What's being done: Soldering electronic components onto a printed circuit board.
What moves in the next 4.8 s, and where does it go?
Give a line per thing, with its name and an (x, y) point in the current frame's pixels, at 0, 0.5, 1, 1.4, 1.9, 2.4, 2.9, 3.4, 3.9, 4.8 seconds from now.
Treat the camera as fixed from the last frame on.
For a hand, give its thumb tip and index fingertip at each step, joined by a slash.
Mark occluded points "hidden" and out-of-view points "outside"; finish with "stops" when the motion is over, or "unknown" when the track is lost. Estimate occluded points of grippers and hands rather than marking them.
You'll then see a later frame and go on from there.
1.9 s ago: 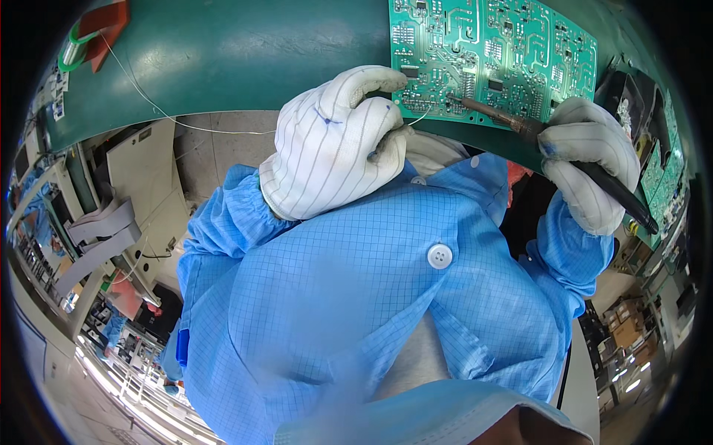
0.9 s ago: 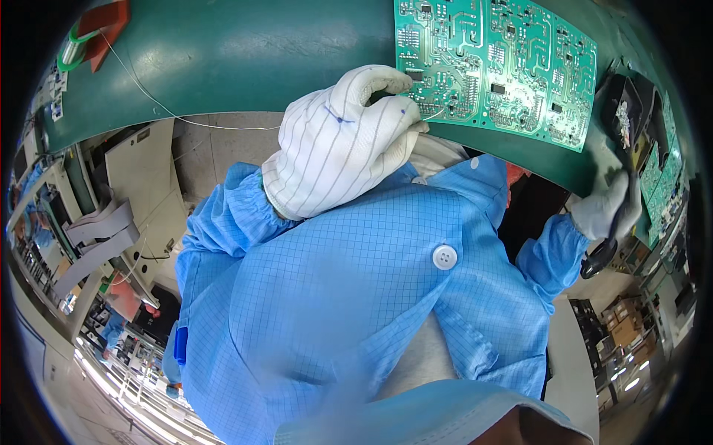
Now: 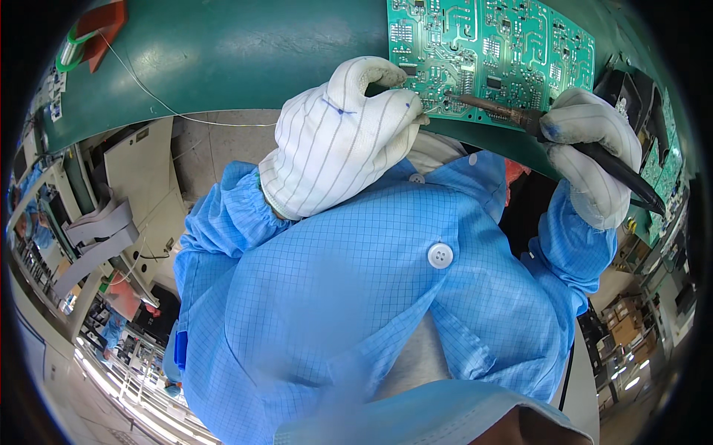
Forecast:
soldering iron with black handle: (548, 129) (547, 143) (557, 142) (543, 133) (558, 128) (549, 126) (551, 125) (641, 177) (531, 178) (512, 166)
left hand: (408, 123)/(408, 106) (400, 122)/(401, 110) (397, 125)/(399, 111) (401, 125)/(400, 108) (408, 125)/(406, 109) (407, 124)/(406, 106) (402, 126)/(402, 109) (372, 134)/(381, 125) (364, 131)/(372, 128) (372, 127)/(378, 126)
right hand: (554, 157)/(551, 129) (548, 181)/(553, 151) (560, 182)/(565, 147) (547, 168)/(546, 135) (564, 166)/(561, 131) (552, 154)/(548, 123) (559, 156)/(559, 117) (637, 190)/(646, 182) (529, 219)/(536, 195) (508, 208)/(515, 180)

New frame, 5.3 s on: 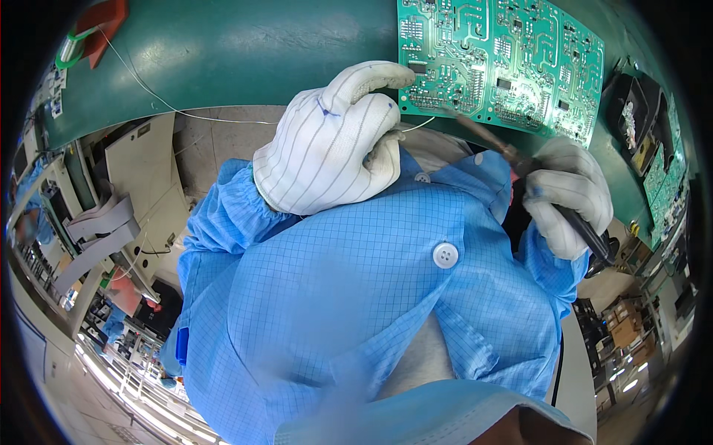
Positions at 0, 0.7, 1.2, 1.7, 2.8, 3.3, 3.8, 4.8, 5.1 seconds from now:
soldering iron with black handle: (529, 171) (548, 174) (524, 169) (599, 160) (511, 177) (508, 177) (505, 175) (497, 178) (572, 179)
thin silver solder wire: (212, 119) (210, 117) (211, 121) (212, 112) (210, 92) stops
left hand: (381, 128)/(380, 125) (363, 123)/(372, 124) (363, 126)/(371, 123) (373, 117)/(387, 111) (421, 92)/(417, 84) (421, 92)/(417, 85) (417, 89)/(408, 85) (404, 90)/(407, 84) (403, 90)/(409, 83)
right hand: (530, 205)/(540, 183) (543, 213)/(553, 190) (522, 213)/(528, 183) (595, 165)/(608, 157) (506, 183)/(523, 177) (499, 179)/(520, 175) (502, 178)/(521, 175) (491, 178)/(513, 175) (567, 186)/(585, 180)

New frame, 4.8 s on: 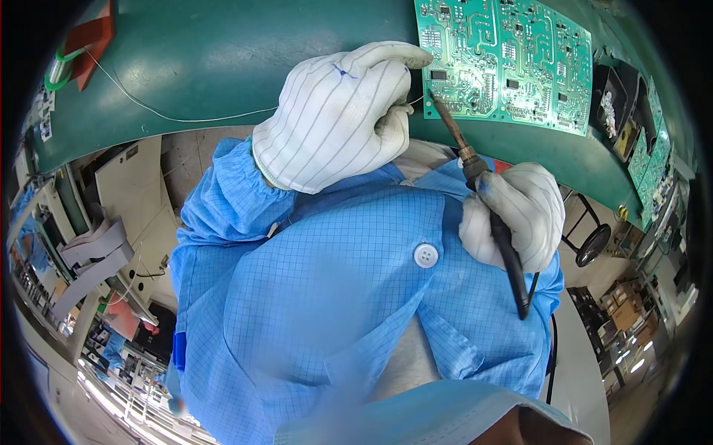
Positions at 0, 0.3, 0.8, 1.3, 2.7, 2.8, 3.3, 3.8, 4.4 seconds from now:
soldering iron with black handle: (480, 180) (554, 172) (621, 155) (581, 101) (464, 147) (476, 138) (639, 195) (668, 197) (650, 122)
thin silver solder wire: (204, 120) (202, 119) (203, 109) (187, 108) (178, 97) (166, 102) (153, 113) (163, 124) (168, 87)
left hand: (386, 102)/(389, 97) (385, 103)/(390, 96) (403, 92)/(399, 85) (371, 62)/(377, 49) (323, 31)/(336, 19) (316, 28)/(325, 17) (316, 19)/(325, 9) (314, 28)/(322, 25) (391, 7)/(364, 1)
right hand: (474, 181)/(495, 177) (550, 181)/(566, 173) (607, 157)/(616, 152) (576, 123)/(589, 111) (437, 130)/(452, 115) (451, 120)/(468, 106) (611, 154)/(620, 141) (664, 199)/(661, 187) (590, 117)/(589, 115)

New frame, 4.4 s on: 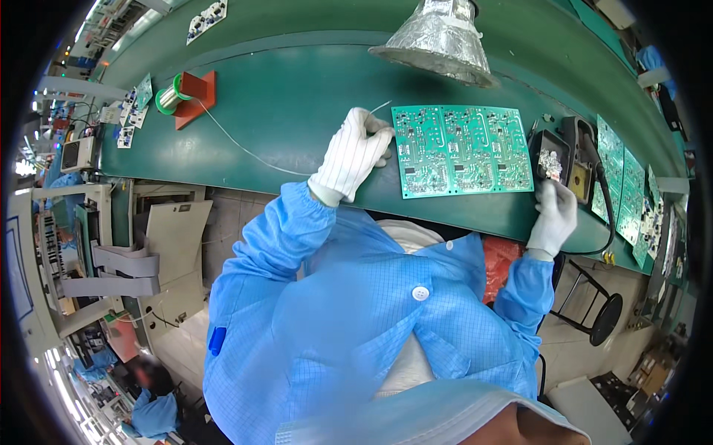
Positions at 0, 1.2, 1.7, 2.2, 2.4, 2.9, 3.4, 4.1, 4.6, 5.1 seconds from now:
green and white circuit board: (463, 150) (449, 145) (444, 165) (446, 165) (439, 176) (474, 180) (483, 189) (484, 186) (477, 200) (322, 168)
thin silver solder wire: (256, 158) (244, 156) (249, 166) (252, 165) (248, 164) (290, 158) (289, 151) (281, 152) (273, 153) (198, 145)
left hand: (389, 131)/(375, 128) (348, 144)/(318, 132) (372, 147)/(364, 112) (373, 149)/(349, 124) (389, 168)/(344, 137) (407, 212)/(392, 195) (383, 130)/(390, 137) (381, 134)/(387, 136) (379, 139)/(393, 142) (262, 168)/(255, 145)
right hand: (548, 182)/(551, 182) (509, 172)/(532, 152) (501, 167)/(519, 156) (502, 164)/(527, 150) (509, 186)/(565, 184) (503, 183)/(524, 167) (531, 173)/(500, 143) (530, 177)/(502, 147) (526, 171)/(494, 146) (472, 174)/(480, 152)

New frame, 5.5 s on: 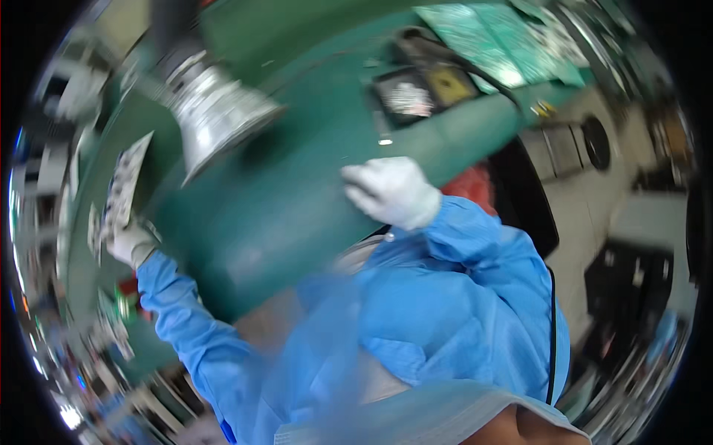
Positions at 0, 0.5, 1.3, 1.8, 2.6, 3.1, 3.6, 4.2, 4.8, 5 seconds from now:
soldering iron with black handle: (437, 51) (437, 51) (437, 51) (437, 51) (470, 54) (453, 127) (375, 186) (366, 188) stops
green and white circuit board: (125, 187) (137, 137) (130, 154) (130, 154) hidden hidden hidden hidden hidden hidden
green and white circuit board: (468, 42) (468, 42) (554, 42) (261, 251) (290, 236) (281, 222) stops
thin silver solder wire: (161, 267) (163, 218) hidden hidden (215, 314) (224, 292) (228, 283) stops
left hand: (128, 215)/(118, 215) (127, 184)/(128, 177) (128, 341)/(149, 337) unknown
right hand: (354, 192)/(352, 176) (517, 97)/(523, 87) (652, 97)/(637, 78) (305, 256)/(301, 248) (473, 60)/(480, 53) (464, 136)/(476, 128) (378, 199)/(375, 182) (370, 199)/(368, 186) (370, 200)/(364, 187) (368, 200)/(361, 187)

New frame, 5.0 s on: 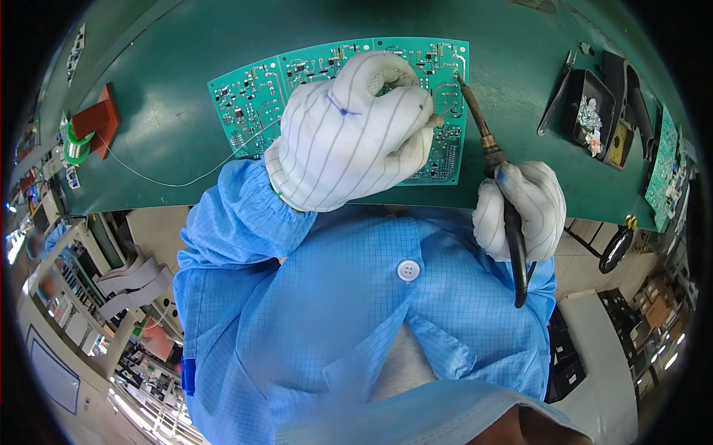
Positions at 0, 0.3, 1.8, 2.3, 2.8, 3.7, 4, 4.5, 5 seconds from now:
soldering iron with black handle: (497, 169) (537, 180) (500, 202) (596, 179) (510, 219) (492, 212) (497, 210) (560, 201) (550, 192)
green and white circuit board: (343, 115) (343, 115) (343, 115) (341, 97) (341, 96) (341, 101) stops
thin silver solder wire: (221, 164) (229, 159) (225, 165) (206, 189) (221, 183) (231, 179) stops
left hand: (403, 108)/(412, 104) (400, 119)/(415, 118) (409, 118)/(420, 114) (394, 116)/(403, 108) (395, 146)/(404, 133) (399, 140)/(411, 129) (397, 142)/(402, 137) (384, 156)/(391, 151) (385, 160)/(386, 158)
right hand: (482, 176)/(498, 169) (515, 180)/(533, 176) (483, 209)/(505, 204) (586, 182)/(602, 184) (498, 218)/(520, 215) (477, 215)/(494, 209) (479, 215)/(502, 208) (556, 201)/(577, 201) (542, 194)/(565, 189)

